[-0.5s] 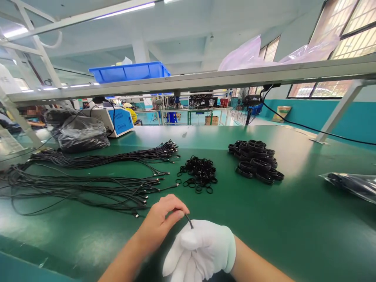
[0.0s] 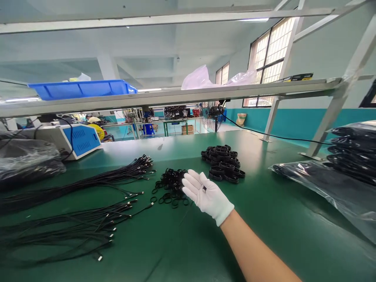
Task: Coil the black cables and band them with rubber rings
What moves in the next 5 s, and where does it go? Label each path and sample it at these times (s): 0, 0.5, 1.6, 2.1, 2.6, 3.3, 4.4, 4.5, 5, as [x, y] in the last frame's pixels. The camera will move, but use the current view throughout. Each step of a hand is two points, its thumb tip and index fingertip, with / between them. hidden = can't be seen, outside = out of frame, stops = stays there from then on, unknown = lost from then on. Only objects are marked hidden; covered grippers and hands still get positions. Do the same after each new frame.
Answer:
black cable: [191, 205] [151, 237] [152, 261] [170, 236] [168, 237] [163, 237] [158, 250] [157, 254] outside
right hand: [201, 174]/[190, 171] [162, 237]/[145, 255] [158, 243]/[144, 251] [168, 225]/[149, 221] [160, 221]/[152, 217] [159, 220]/[155, 220] [151, 230]/[147, 224] [146, 239]/[144, 230] outside

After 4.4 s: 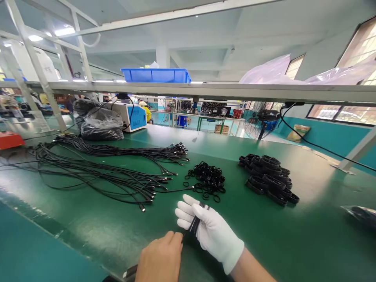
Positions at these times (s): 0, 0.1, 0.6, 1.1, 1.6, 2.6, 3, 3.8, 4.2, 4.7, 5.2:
black cable: [196, 222] [195, 224] [185, 243] [189, 246] [195, 230] [209, 249] [207, 250] [191, 233] [193, 232] [192, 230] [189, 234]
left hand: [171, 243]/[179, 248] [173, 246]/[180, 253] [180, 244]/[176, 237] [181, 230]/[179, 239] [195, 225]/[191, 224] [193, 241]/[204, 233] [196, 242]/[209, 239] [180, 225]/[193, 226] [184, 221]/[189, 220] [182, 226]/[188, 223] [174, 225]/[189, 224]
right hand: [195, 203]/[186, 197] [190, 208]/[184, 201] [177, 261]/[164, 260] [184, 250]/[168, 263] [200, 239]/[187, 257] unknown

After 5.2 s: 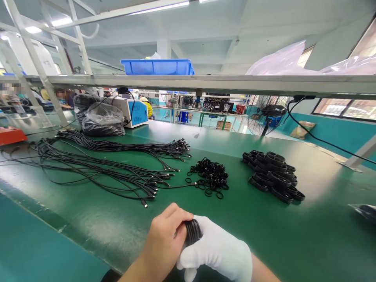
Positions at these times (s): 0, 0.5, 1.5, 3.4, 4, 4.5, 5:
black cable: [193, 233] [194, 227] [199, 223] [199, 223] [189, 225] [196, 217] [201, 227]
black rubber ring: hidden hidden [209, 192] [182, 251] [186, 226] [186, 219] [191, 234]
left hand: [177, 223]/[192, 222] [185, 217]/[195, 208] [211, 193]/[210, 191] [178, 247]/[176, 246] [183, 242]/[193, 215] [178, 222]/[181, 226] [183, 234]/[190, 252]
right hand: [180, 267]/[182, 250] [184, 251]/[175, 239] [197, 255]/[179, 234] [188, 225]/[189, 213] [179, 248]/[188, 203] [186, 238]/[183, 218] [199, 258]/[188, 219]

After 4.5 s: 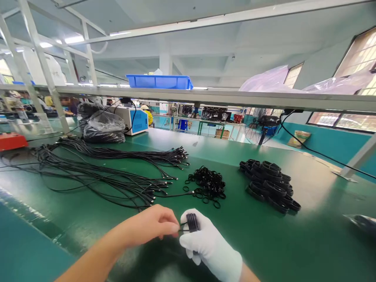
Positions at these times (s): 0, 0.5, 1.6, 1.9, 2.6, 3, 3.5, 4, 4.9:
black cable: [193, 226] [197, 235] [190, 234] [185, 222] [183, 228] [183, 229] [181, 230] [184, 225] [185, 233]
black rubber ring: [183, 227] [187, 242] [189, 232] hidden hidden hidden hidden hidden hidden
left hand: [176, 230]/[178, 235] [180, 243]/[186, 262] [186, 216]/[192, 211] [186, 206]/[184, 208] [187, 228]/[181, 232] [174, 226]/[184, 217] [173, 222]/[183, 222] [176, 222]/[180, 227] [178, 223]/[185, 211]
right hand: [183, 246]/[181, 226] [195, 266]/[185, 227] [196, 217]/[173, 230] [180, 232]/[178, 213] [177, 244]/[177, 226] [178, 250]/[175, 226] [174, 254]/[170, 227] [180, 245]/[176, 222] [190, 228]/[170, 235]

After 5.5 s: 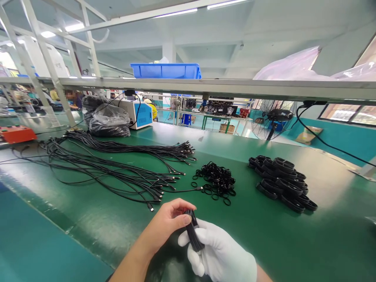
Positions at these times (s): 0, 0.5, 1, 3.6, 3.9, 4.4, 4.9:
black cable: [194, 230] [198, 216] [198, 220] [294, 203] [304, 212] hidden hidden
black cable: [186, 191] [186, 191] [186, 191] [186, 191] [186, 191] [186, 191] [145, 182]
left hand: [192, 218]/[195, 209] [193, 218]/[196, 222] [193, 227]/[191, 234] unknown
right hand: [197, 228]/[186, 230] [201, 225]/[190, 210] [196, 237]/[188, 221] [306, 196]/[307, 194] [225, 192]/[226, 182] [195, 221]/[191, 212] [194, 222]/[190, 214]

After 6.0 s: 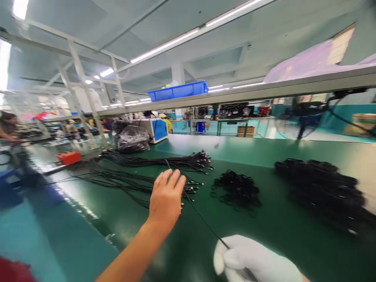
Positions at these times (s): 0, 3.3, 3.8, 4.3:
black cable: [199, 214] [258, 239] [253, 225] [245, 236]
left hand: [181, 192]/[192, 185] [234, 210]/[234, 223] unknown
right hand: [228, 256]/[218, 269] [274, 236]/[238, 217] [256, 213]/[239, 207] unknown

